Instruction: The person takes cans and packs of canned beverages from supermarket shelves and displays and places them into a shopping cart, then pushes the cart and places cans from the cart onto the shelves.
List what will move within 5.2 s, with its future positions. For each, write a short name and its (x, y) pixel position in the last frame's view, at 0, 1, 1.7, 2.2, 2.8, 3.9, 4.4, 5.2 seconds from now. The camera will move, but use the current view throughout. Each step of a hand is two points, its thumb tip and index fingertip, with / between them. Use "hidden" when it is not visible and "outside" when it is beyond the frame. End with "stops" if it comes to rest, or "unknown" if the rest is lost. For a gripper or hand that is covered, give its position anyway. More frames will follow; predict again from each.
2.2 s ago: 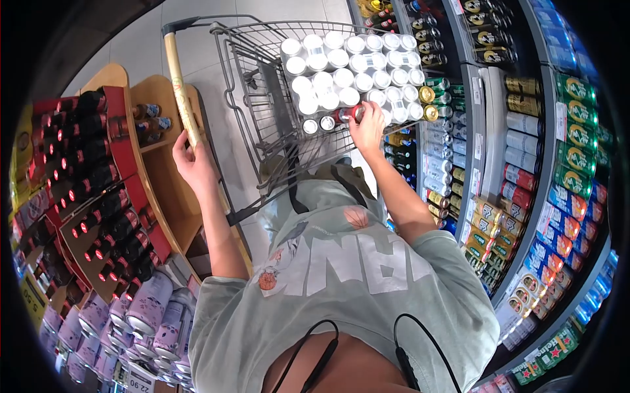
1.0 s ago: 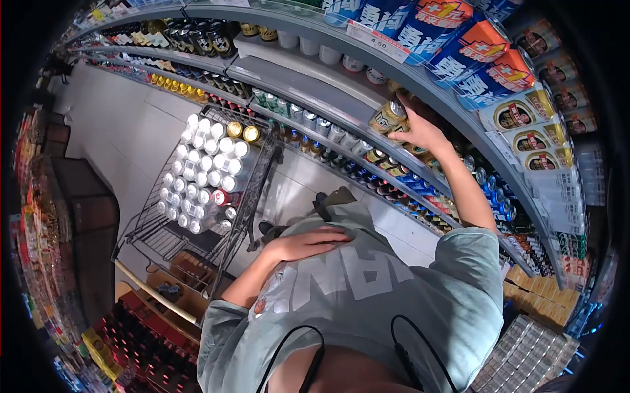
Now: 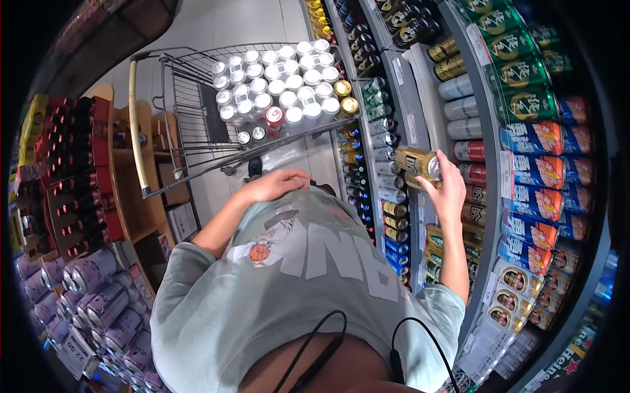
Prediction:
gold can with silver top: (417, 162) (244, 145) (234, 143) (231, 139) (226, 139) (214, 131) stops
gold can with silver top: (420, 181) (259, 142) (249, 134) (246, 132) (238, 133) (230, 128) (236, 124) (236, 124)
left hand: (302, 183)/(311, 179) (217, 128)/(229, 132) (224, 120)/(230, 125) (220, 120)/(228, 125) (214, 124)/(222, 129) (203, 126)/(214, 132) (195, 130)/(198, 130) (177, 97)/(176, 107)
right hand: (420, 179)/(439, 150) (224, 144)/(208, 129) (234, 120)/(222, 114) (239, 124)/(224, 115) (228, 131)/(215, 121) (225, 126)/(221, 112) (255, 125)/(253, 124) (367, 103)/(368, 102)

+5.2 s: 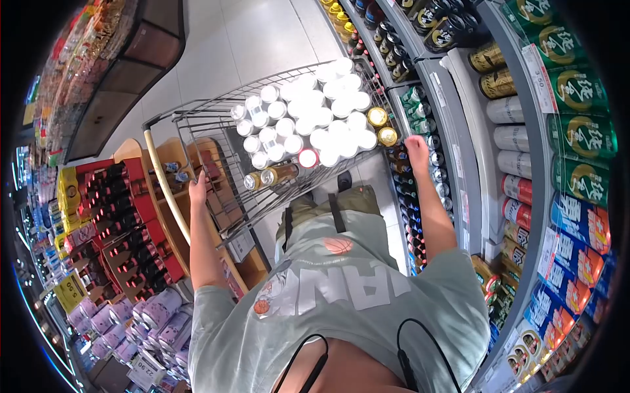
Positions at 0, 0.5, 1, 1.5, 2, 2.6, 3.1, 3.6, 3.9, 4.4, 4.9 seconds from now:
wire shopping cart: (278, 142) (280, 139) (282, 138) (283, 134) (285, 136) (282, 143) (286, 155) (289, 166) (292, 174) (302, 184) (310, 205)
left hand: (204, 171)/(206, 178) (210, 169)/(205, 171) (212, 169)/(207, 175) (212, 166)/(207, 171) (213, 171)/(208, 175) (211, 177)/(207, 180) (217, 193)/(213, 194) (221, 206)/(217, 207) (224, 213)/(220, 213) (230, 222)/(227, 222) (238, 235)/(235, 235)
right hand: (405, 139)/(406, 136) (391, 111)/(390, 112) (390, 107)/(390, 114) (391, 108)/(391, 115) (391, 110)/(392, 118) (391, 121)/(391, 128) (394, 128)/(394, 134) (396, 138)/(395, 142) (399, 147)/(398, 152) (407, 164)/(406, 168) (412, 191)/(411, 194)

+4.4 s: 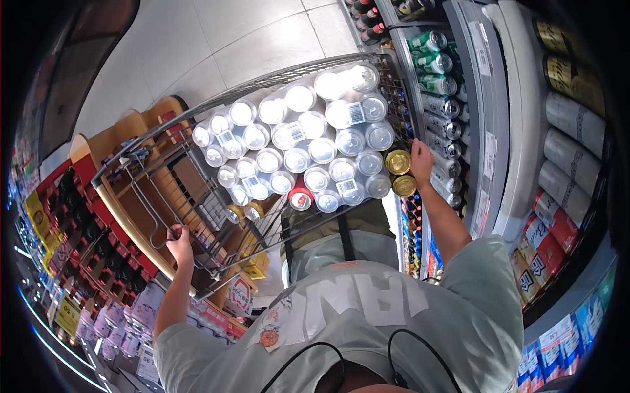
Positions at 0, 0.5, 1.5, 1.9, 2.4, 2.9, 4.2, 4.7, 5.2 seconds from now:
wire shopping cart: (266, 170) (280, 197) (304, 242) (312, 262) (321, 288) (325, 301) (335, 315) (342, 319) (348, 323)
left hand: (185, 226)/(181, 226) (197, 239)/(193, 240) (221, 270)/(219, 273) (237, 288)/(235, 291) (254, 309)/(252, 310) (265, 318)/(263, 319) (282, 329)/(279, 331) (290, 333)/(288, 335) (297, 336)/(295, 338)
right hand: (416, 141)/(414, 143) (418, 176)/(416, 177) (408, 229)/(410, 227) (407, 245)/(409, 242) (404, 266)/(406, 263) (402, 279)/(403, 276) (398, 297)/(400, 294) (398, 303)/(401, 300) (401, 308)/(403, 306)

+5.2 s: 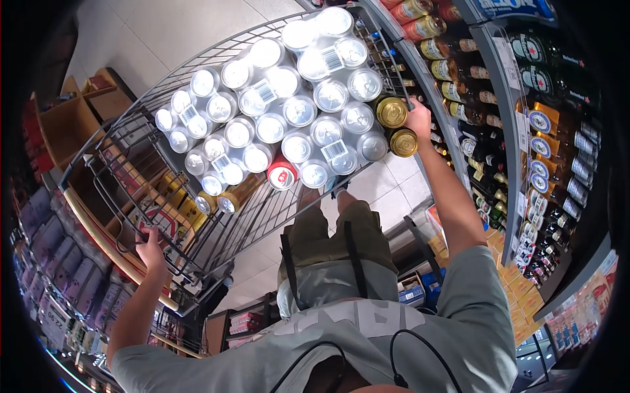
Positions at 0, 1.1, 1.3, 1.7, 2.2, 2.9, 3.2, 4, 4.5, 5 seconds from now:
wire shopping cart: (246, 147) (282, 180) (292, 189) (303, 202) (304, 210) (355, 253) (365, 260) (360, 257) stops
shrink-wrapped six-pack of silver cans: (195, 111) (195, 111) (195, 111) (195, 111) (195, 111) (195, 111) (195, 111) (395, 291) (389, 268) (388, 270)
left hand: (153, 226)/(150, 232) (191, 250)/(186, 246) (196, 246)/(191, 244) (218, 255)/(214, 251) (252, 276)/(248, 271) (307, 302)/(303, 298) (323, 308)/(318, 305) (335, 344)/(330, 346) outside outside
right hand: (398, 100)/(403, 100) (433, 198)/(434, 197) (434, 218)/(432, 218) (425, 246)/(423, 245) (405, 267)/(403, 263) (411, 310)/(417, 306) (405, 332)/(414, 329) (391, 307)/(406, 302) (386, 288)/(388, 270) (387, 287)/(388, 273)

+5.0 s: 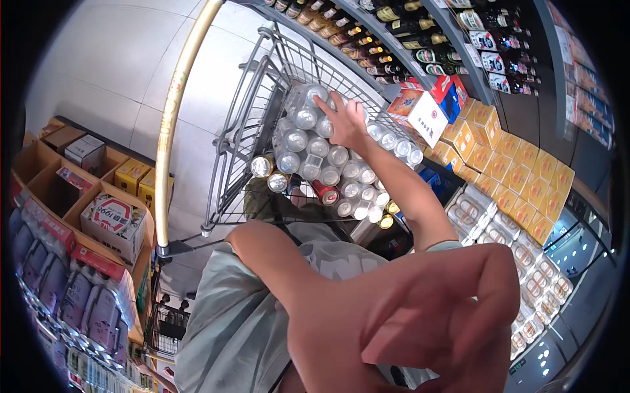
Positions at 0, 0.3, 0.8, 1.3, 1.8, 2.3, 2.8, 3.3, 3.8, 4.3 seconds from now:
shrink-wrapped six-pack of silver cans: (326, 113) (325, 112) (390, 128) (479, 298) (446, 320) (439, 297) (441, 298) (438, 296) (439, 289) (439, 289)
left hand: outside/(501, 344) outside/(465, 380) (465, 274)/(463, 274) (445, 300)/(447, 294) (437, 296)/(423, 297) (430, 296)/(427, 274) (400, 278)/(399, 276) (351, 225)/(358, 219) (243, 177)/(219, 168) (247, 161)/(237, 158)
right hand: (336, 134)/(314, 98) (339, 135)/(312, 98) (402, 174)/(394, 118) (468, 310)/(498, 286) (430, 322)/(455, 306) (427, 302)/(448, 293) (428, 296)/(449, 288) (432, 286)/(453, 286) (450, 268)/(461, 272) (457, 262)/(472, 266)

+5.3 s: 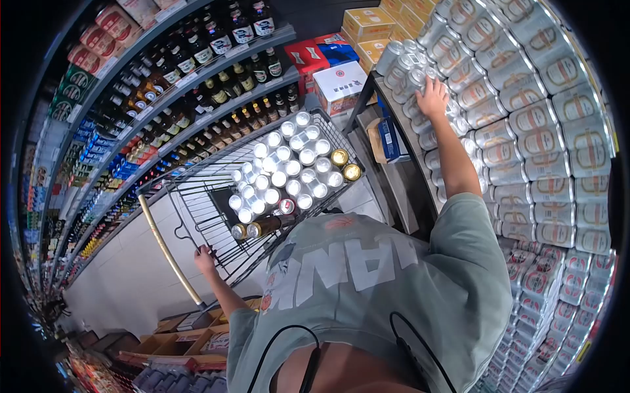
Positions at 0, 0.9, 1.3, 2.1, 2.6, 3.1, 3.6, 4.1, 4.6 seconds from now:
wire shopping cart: (254, 196) (253, 193) (254, 193) (247, 205) (243, 205) (238, 205) (235, 201) stops
left hand: (203, 245)/(204, 246) (199, 233)/(200, 234) (195, 235)/(200, 236) (194, 239)/(196, 240) (194, 239)/(195, 241) (193, 240)/(194, 242) (192, 241)/(193, 242) (218, 198)/(209, 190) (242, 191)/(231, 183)
right hand: (417, 94)/(430, 79) (447, 168)/(464, 151) (412, 151)/(406, 155) (249, 171)/(263, 140) (249, 170)/(259, 137) (250, 168)/(259, 135) (247, 167)/(258, 135) stops

